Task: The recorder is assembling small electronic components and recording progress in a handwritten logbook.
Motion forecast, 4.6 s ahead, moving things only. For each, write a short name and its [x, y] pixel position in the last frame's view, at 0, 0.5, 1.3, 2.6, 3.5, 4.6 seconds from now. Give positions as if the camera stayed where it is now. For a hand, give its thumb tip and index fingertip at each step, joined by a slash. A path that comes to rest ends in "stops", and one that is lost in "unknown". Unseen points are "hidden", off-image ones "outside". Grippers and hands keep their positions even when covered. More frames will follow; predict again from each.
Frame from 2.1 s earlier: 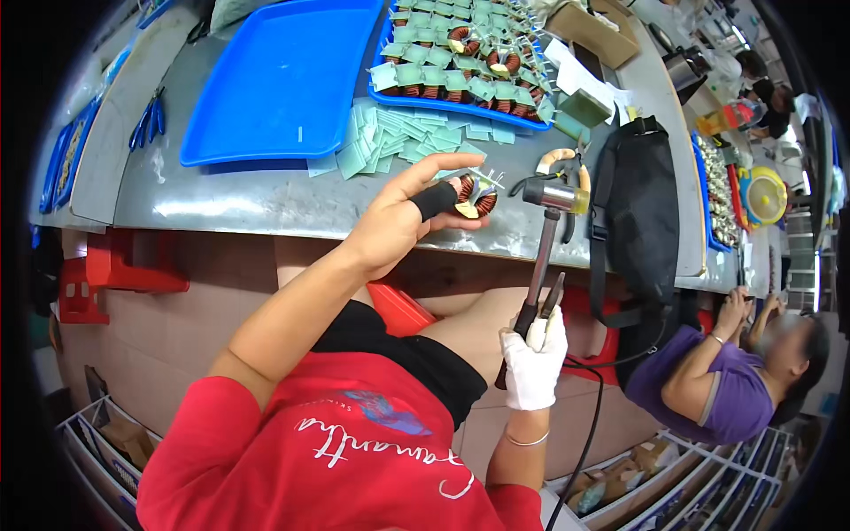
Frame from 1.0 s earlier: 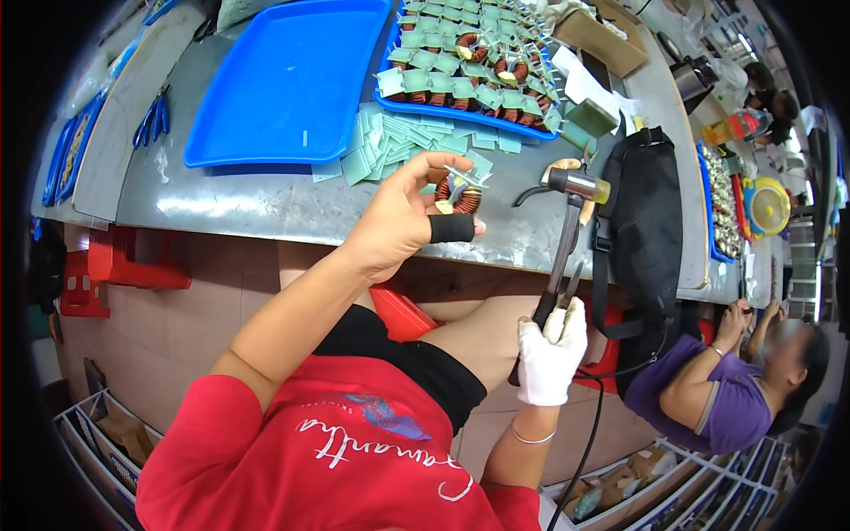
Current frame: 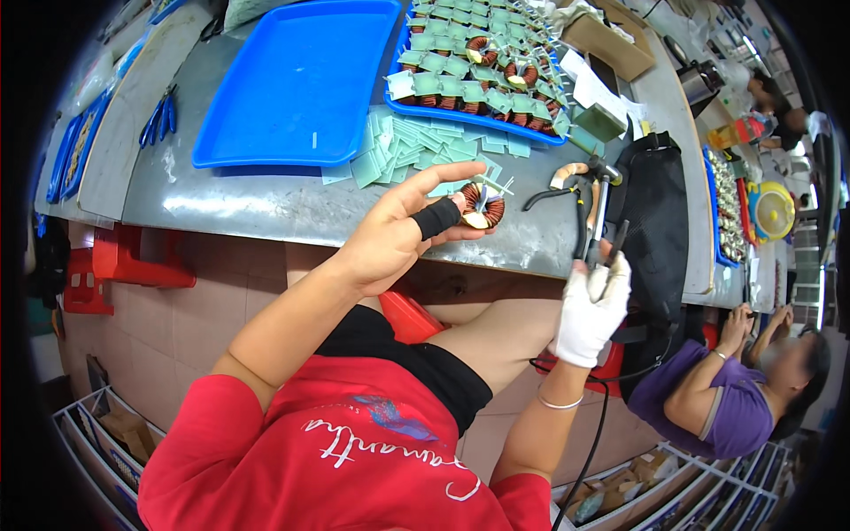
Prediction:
copper coil inductor with green base: [482, 206] [495, 239] [487, 227] [481, 207] [449, 118] hidden
needle-nose pliers with taped handles: [612, 255] [541, 251] [549, 263] [552, 242] [548, 216] [543, 193]
left hand: [466, 202]/[481, 168] [480, 242]/[494, 207] [497, 259]/[492, 196] [493, 238]/[476, 175] [460, 145]/[450, 85] [552, 77]/[563, 57]
right hand: [581, 266]/[606, 247] [483, 268]/[522, 223] [490, 279]/[527, 235] [511, 259]/[543, 221] [512, 232]/[542, 211] [533, 205]/[562, 189]

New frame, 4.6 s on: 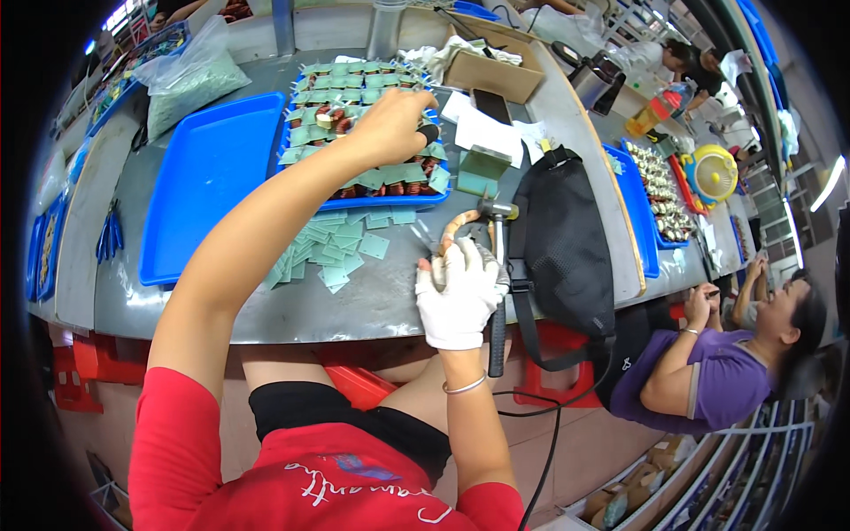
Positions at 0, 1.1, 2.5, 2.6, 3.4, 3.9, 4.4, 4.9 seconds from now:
needle-nose pliers with taped handles: [433, 252] [463, 260] stops
stack of printed paper slips: [489, 135] [527, 121] [392, 240] [390, 250] [419, 308] [415, 318] [425, 319] [425, 323]
left hand: [423, 133]/[431, 108] [515, 108]/[514, 107] [378, 224]/[374, 198] [373, 234]/[370, 208] [393, 292]/[395, 280] [407, 299]/[407, 292] [423, 297]/[404, 287] [417, 307]/[414, 292]
right hand: [427, 266]/[451, 243] [428, 271]/[447, 251] [439, 261]/[472, 214] [437, 263]/[455, 228] [466, 265]/[459, 258] [450, 287]/[454, 265] [478, 280]/[473, 273] [489, 278]/[485, 276]

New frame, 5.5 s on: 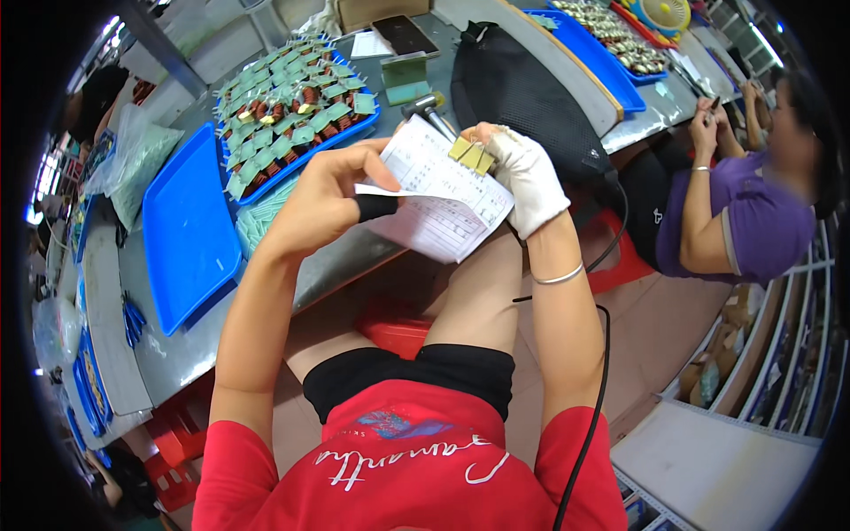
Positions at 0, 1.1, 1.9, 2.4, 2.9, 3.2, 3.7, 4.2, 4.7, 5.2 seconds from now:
stack of printed paper slips: [438, 196] [444, 214] [423, 211] [425, 235] [424, 247] [423, 237] [400, 140] [417, 34] stops
yellow binder clip: [471, 155] [468, 169] [465, 194] [467, 188] [462, 200] [455, 214] [429, 115] [433, 28] stops
left hand: [400, 204]/[393, 191] [409, 176]/[405, 177] [396, 169]/[392, 168] [399, 201]/[393, 173] [397, 209]/[390, 176] [391, 200]/[386, 171] [378, 90]/[372, 69] [330, 40]/[326, 27] [339, 45]/[341, 42] [343, 38]/[344, 32]
right hand: [480, 132]/[471, 133] [458, 136]/[447, 143] [466, 183]/[478, 157] [459, 164]/[454, 159] [445, 176]/[442, 171] [438, 189]/[441, 178] [438, 174]/[442, 162] [408, 196]/[417, 177] [408, 209]/[413, 186] [408, 207]/[412, 185]

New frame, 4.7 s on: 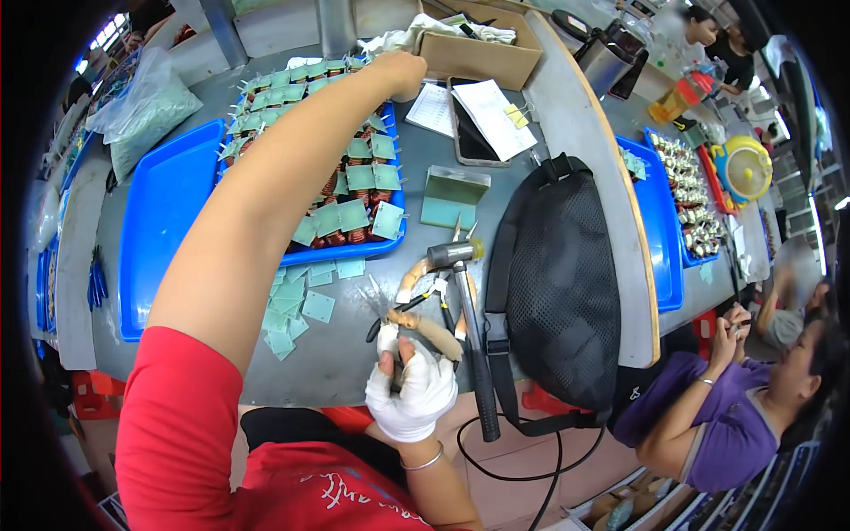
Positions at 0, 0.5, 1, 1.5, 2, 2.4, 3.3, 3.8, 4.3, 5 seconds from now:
small white logbook pad: [432, 110] [432, 110] [442, 124] [416, 89] [187, 320] [319, 374] [322, 385] [290, 355] [289, 334] [293, 363]
clear ballpoint pen: hidden hidden hidden hidden hidden hidden [507, 157] [438, 320] [379, 311] [370, 316]
left hand: [405, 83]/[409, 78] [413, 78]/[418, 69] [435, 105]/[432, 95] [430, 40]/[430, 31] [221, 211]/[205, 149] [315, 342]/[325, 307] [315, 360]/[315, 334] [287, 313]/[283, 289] [282, 300]/[273, 269] [285, 346]/[274, 317]
right hand: [392, 356]/[407, 341] [393, 355]/[405, 341] [391, 350]/[405, 341] [393, 347]/[404, 339] [420, 334]/[433, 319] [514, 168]/[525, 159] [543, 121]/[557, 125] [435, 310]/[425, 288] [349, 302]/[359, 298] [321, 303]/[333, 300]

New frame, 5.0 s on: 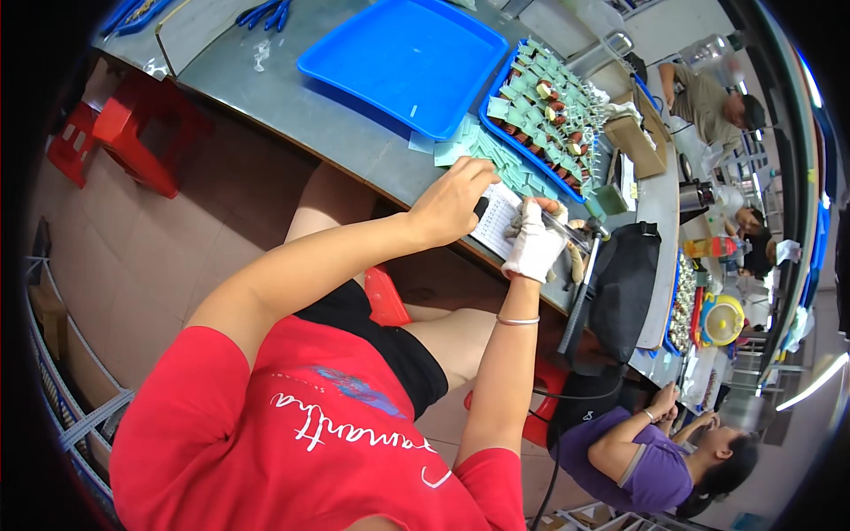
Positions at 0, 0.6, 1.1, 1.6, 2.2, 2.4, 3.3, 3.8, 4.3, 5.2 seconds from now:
clear ballpoint pen: [558, 226] [542, 216] [545, 223] [540, 231] [544, 234] [528, 233] [551, 235] stops
left hand: [470, 204]/[494, 180] [466, 215]/[486, 197] [464, 219]/[486, 201] [460, 225]/[484, 203] [460, 242]/[472, 211] [454, 241]/[470, 212] [463, 245]/[479, 220] [464, 245]/[488, 217] [449, 249]/[486, 217] [448, 249]/[485, 218]
right hand: [528, 197]/[534, 202] [514, 193]/[522, 201] [512, 195]/[519, 204] [508, 204]/[515, 210] [530, 200]/[530, 204] [514, 198]/[513, 202] [519, 206]/[526, 214] [515, 205]/[523, 212] [518, 205]/[525, 214] [521, 208]/[529, 216]

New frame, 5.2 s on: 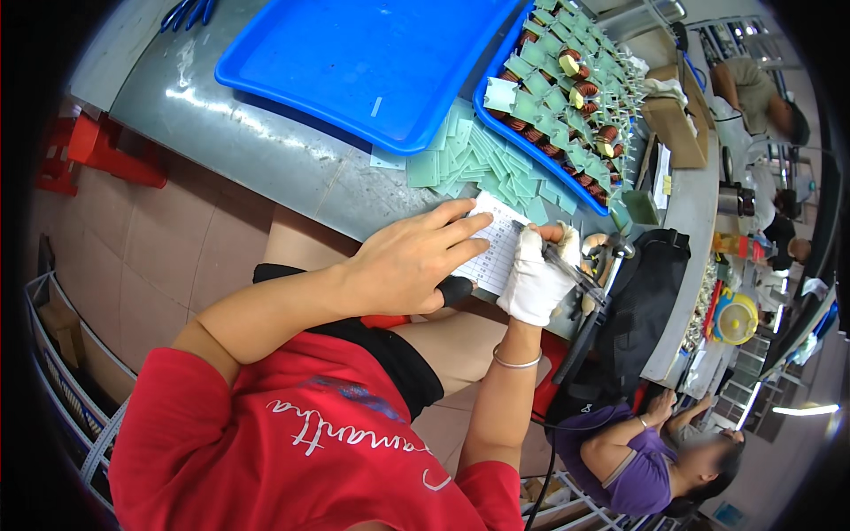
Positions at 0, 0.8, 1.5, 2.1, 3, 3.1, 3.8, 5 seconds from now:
clear ballpoint pen: [563, 265] [572, 274] [579, 274] [572, 269] [549, 263] [550, 264] stops
left hand: [434, 279]/[480, 244] [439, 274]/[468, 252] [455, 301]/[494, 272] unknown
right hand: [529, 225]/[538, 235] [536, 226]/[548, 234] [557, 232]/[571, 232] [550, 228]/[557, 242] [512, 221]/[526, 232] [511, 222]/[524, 232] stops

